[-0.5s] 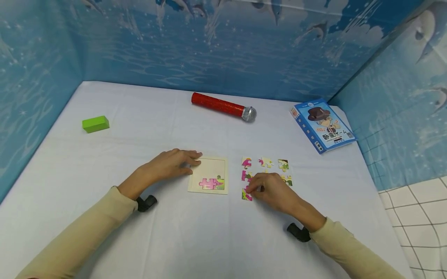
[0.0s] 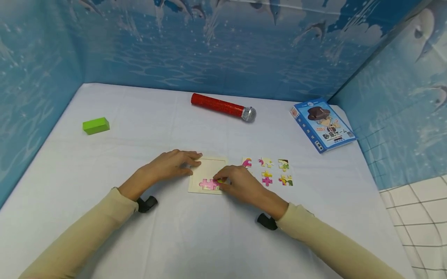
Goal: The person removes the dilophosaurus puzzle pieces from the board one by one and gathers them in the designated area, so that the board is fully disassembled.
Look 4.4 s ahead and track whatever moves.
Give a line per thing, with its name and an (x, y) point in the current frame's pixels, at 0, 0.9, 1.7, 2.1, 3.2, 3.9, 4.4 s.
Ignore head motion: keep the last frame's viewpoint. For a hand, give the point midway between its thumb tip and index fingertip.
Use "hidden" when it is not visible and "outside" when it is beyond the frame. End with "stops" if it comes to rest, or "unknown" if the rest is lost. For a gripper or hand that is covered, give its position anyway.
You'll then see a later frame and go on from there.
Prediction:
pink jigsaw piece: (208, 184) (209, 186) (246, 194) (267, 198) hidden hidden (263, 199)
green and pink corner jigsaw piece: (219, 184) (219, 184) (219, 184) (219, 184) (219, 184) (220, 184) (270, 196)
right hand: (224, 183) (219, 184) (258, 190) (277, 193) (227, 181) (227, 178) (275, 188)

